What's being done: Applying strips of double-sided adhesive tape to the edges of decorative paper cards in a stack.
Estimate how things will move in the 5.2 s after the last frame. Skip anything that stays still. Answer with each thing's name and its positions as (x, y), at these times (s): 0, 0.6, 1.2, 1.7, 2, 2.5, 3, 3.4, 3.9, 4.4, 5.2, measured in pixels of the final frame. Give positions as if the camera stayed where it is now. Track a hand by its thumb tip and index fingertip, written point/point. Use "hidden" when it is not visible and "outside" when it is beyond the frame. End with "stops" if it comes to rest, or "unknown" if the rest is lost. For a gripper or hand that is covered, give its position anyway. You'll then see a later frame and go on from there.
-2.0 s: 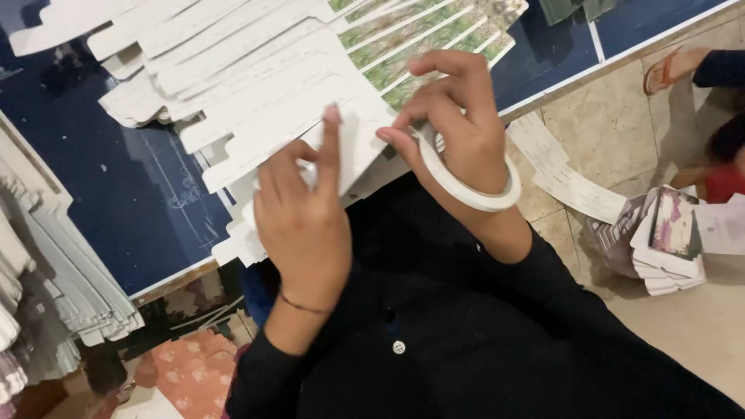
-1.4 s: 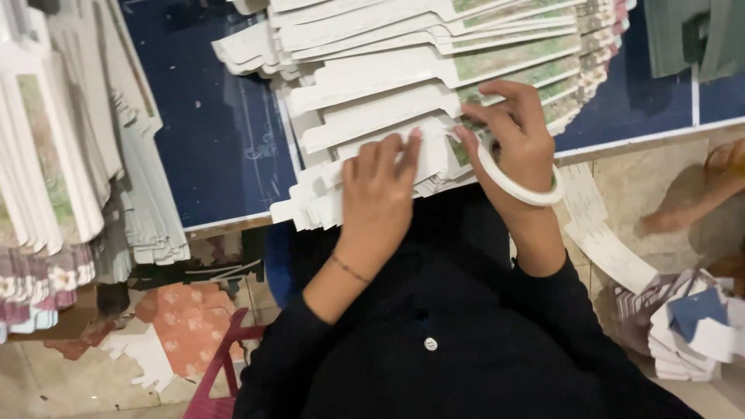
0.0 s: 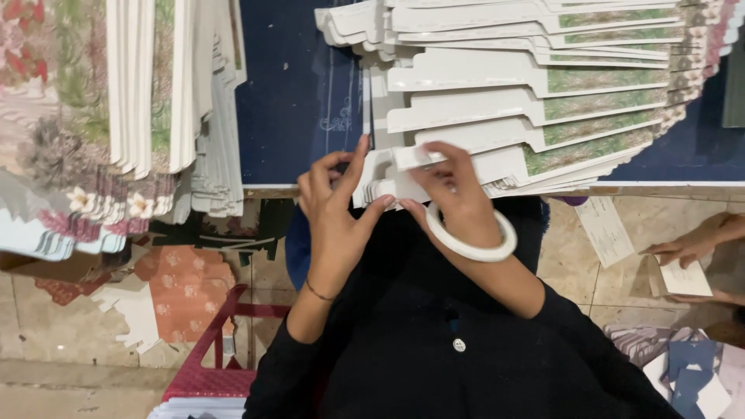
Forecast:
white double-sided tape roll: (471, 233) (572, 202) (588, 188) (567, 228) (515, 230) (475, 237) (592, 199) (596, 205) (583, 185) (603, 191) (567, 187)
fanned stack of floral paper cards: (530, 91) (530, 91) (545, 73) (537, 71) (539, 65) (539, 65) (539, 65) (553, 60) (554, 44) (576, 25) (546, 63)
left hand: (392, 198)/(365, 139) (445, 184)/(452, 135) (464, 153)/(497, 131) (473, 160)/(505, 137) (394, 182)/(401, 133) (404, 207)/(390, 154) (403, 202)/(400, 156) (503, 200)/(522, 139) (441, 120)/(489, 82) (478, 45)/(560, 20) (479, 153)/(501, 132)
right hand: (405, 193)/(413, 174) (513, 161)/(531, 161) (528, 135)/(536, 137) (523, 170)/(529, 167) (449, 193)/(454, 188) (411, 205)/(415, 204) (530, 164)/(543, 163) (536, 157)/(552, 156) (531, 135)/(537, 140) (567, 121)/(577, 113) (519, 133)/(522, 134)

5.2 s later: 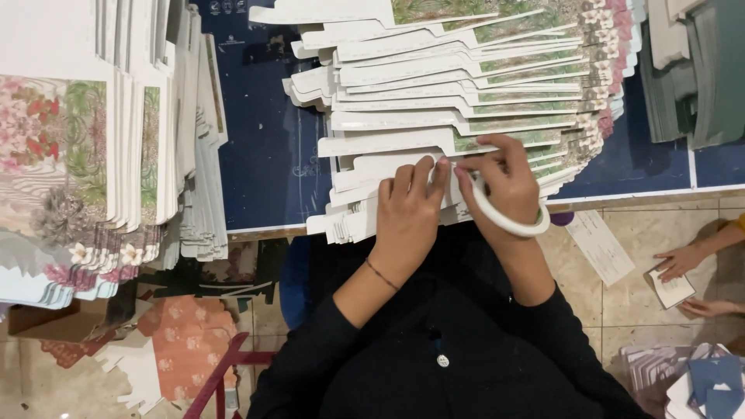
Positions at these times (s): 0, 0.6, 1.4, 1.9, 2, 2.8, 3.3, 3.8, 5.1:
white double-sided tape roll: (510, 207) (539, 220) (471, 241) (428, 248) (431, 250) (531, 213) (526, 202) (521, 215) (405, 243)
fanned stack of floral paper cards: (471, 105) (467, 114) (467, 114) (467, 114) (467, 114) (467, 114) (471, 105) (472, 111) (454, 122)
left hand: (430, 184)/(445, 164) (345, 192)/(334, 152) (361, 220)/(330, 178) (361, 227)/(329, 179) (369, 228)/(334, 178) (432, 207)/(433, 143) (404, 195)/(420, 165) (447, 194)/(459, 174) (331, 225)/(302, 184)
right hand: (462, 164)/(464, 165) (495, 169)/(499, 169) (413, 212)/(413, 206) (371, 226)/(374, 226) (373, 225)/(374, 224) (477, 177)/(488, 179) (475, 166)/(482, 168) (471, 176)/(474, 180) (348, 225)/(348, 224)

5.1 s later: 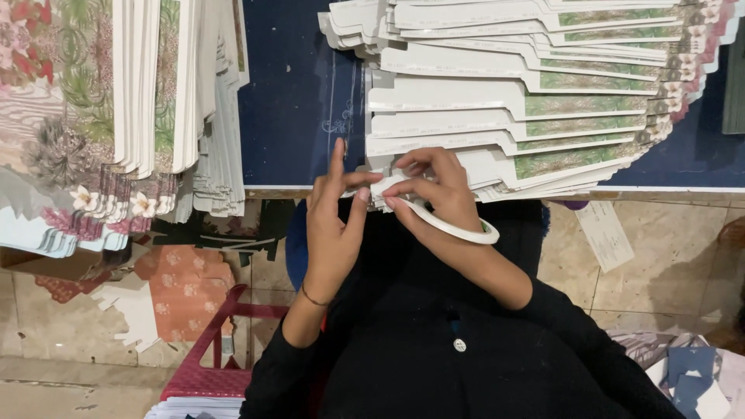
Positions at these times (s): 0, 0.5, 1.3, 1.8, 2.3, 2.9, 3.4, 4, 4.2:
white double-sided tape roll: (449, 219) (509, 224) (601, 212) (569, 199) (554, 215) (527, 229) (464, 230) (584, 202) (578, 206)
fanned stack of floral paper cards: (524, 84) (524, 84) (542, 76) (534, 80) (530, 83) stops
left hand: (366, 191)/(339, 140) (376, 195)/(353, 140) (457, 130)/(508, 95) (468, 165)/(496, 151) (420, 177)/(452, 154) (418, 172)/(450, 143) (393, 197)/(344, 128) (394, 198)/(366, 123) (445, 181)/(452, 112)
right hand: (387, 192)/(388, 191) (447, 181)/(459, 173) (531, 152)/(549, 158) (517, 147)/(519, 147) (512, 157)/(514, 157) (470, 183)/(473, 176) (398, 194)/(402, 194) (517, 163)/(535, 160) (511, 163)/(533, 165)

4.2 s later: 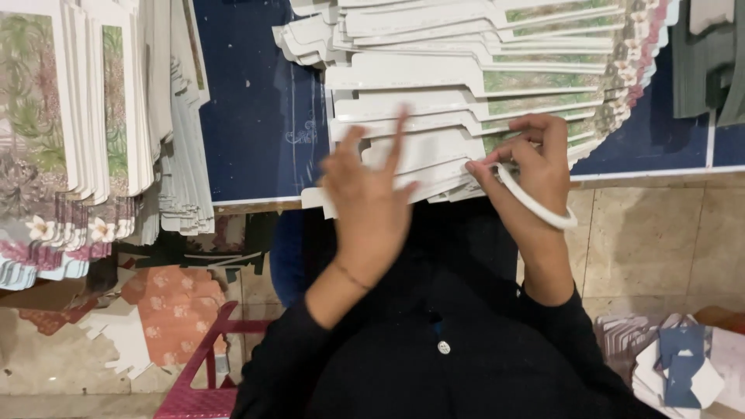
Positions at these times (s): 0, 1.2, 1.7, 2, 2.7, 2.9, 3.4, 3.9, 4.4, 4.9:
white double-sided tape roll: (536, 197) (504, 226) (425, 233) (487, 217) (566, 203) (547, 198) (530, 190) (529, 204) (518, 219) (486, 198)
fanned stack of floral paper cards: (483, 79) (483, 79) (483, 79) (483, 79) (486, 69) (492, 66) (481, 73) (481, 77) stops
left hand: (409, 181)/(405, 114) (413, 183)/(440, 152) (351, 207)/(321, 149) (357, 204)/(313, 148) (433, 132)/(462, 85) (430, 102)/(478, 86) (429, 171)/(447, 154) (417, 173)/(437, 153) (425, 179)/(442, 149) (348, 195)/(309, 151)
right hand: (470, 160)/(490, 160) (450, 181)/(454, 177) (363, 209)/(366, 208) (425, 185)/(438, 185) (502, 142)/(514, 149) (499, 138)/(502, 140) (475, 148)/(482, 147) (482, 153)/(487, 155) (463, 172)/(474, 167) (429, 153)/(438, 143)

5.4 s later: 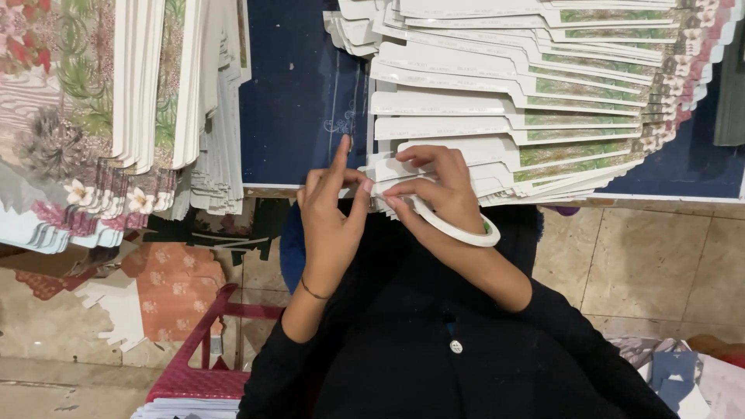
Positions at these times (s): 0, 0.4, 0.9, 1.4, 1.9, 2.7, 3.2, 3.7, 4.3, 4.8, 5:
white double-sided tape roll: (455, 220) (455, 226) (566, 205) (575, 222) (584, 199) (483, 237) (522, 232) (586, 211) (589, 193) (578, 209) (578, 242)
fanned stack of floral paper cards: (530, 87) (530, 87) (530, 87) (536, 84) (545, 74) (540, 91) (540, 91) (546, 88) (557, 71) (541, 83) (547, 76)
left hand: (369, 185)/(347, 140) (379, 188)/(351, 140) (378, 185)/(359, 143) (487, 195)/(491, 137) (481, 158)/(507, 141) (394, 198)/(389, 143) (395, 203)/(378, 151) (489, 191)/(515, 137) (485, 126)/(535, 101) (501, 166)/(520, 147) (499, 160)/(524, 142)
right hand: (388, 195)/(387, 192) (393, 187)/(392, 186) (505, 166)/(521, 166) (517, 163)/(536, 171) (532, 148)/(540, 148) (419, 207)/(423, 203) (461, 193)/(467, 191) (522, 168)/(540, 168) (544, 141)/(554, 144) (525, 155)/(531, 154) (523, 184)/(534, 183)

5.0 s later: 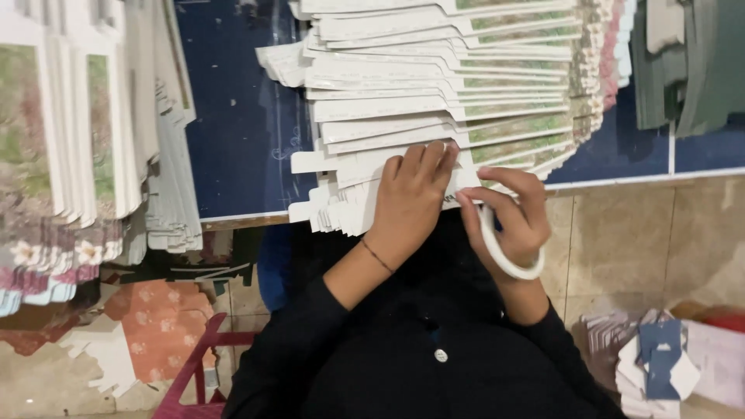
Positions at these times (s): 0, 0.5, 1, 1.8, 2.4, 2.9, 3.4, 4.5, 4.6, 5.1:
white double-sided tape roll: (511, 239) (494, 198) (497, 184) (487, 149) (421, 234) (472, 226) (518, 205) (504, 229) (477, 235) (426, 245)
left hand: (437, 169)/(455, 151) (338, 151)/(316, 96) (354, 155)/(327, 95) (360, 197)/(330, 159) (341, 209)/(302, 159) (354, 212)/(307, 158) (418, 202)/(417, 145) (405, 192)/(428, 163) (363, 197)/(385, 161) (359, 231)/(335, 184)
right hand: (457, 192)/(466, 189) (421, 168)/(432, 143) (438, 149)/(436, 128) (454, 94)/(448, 81) (359, 216)/(357, 212) (416, 193)/(424, 189) (462, 173)/(476, 173) (454, 189)/(456, 184) (421, 206)/(425, 199) (365, 229)/(368, 227)

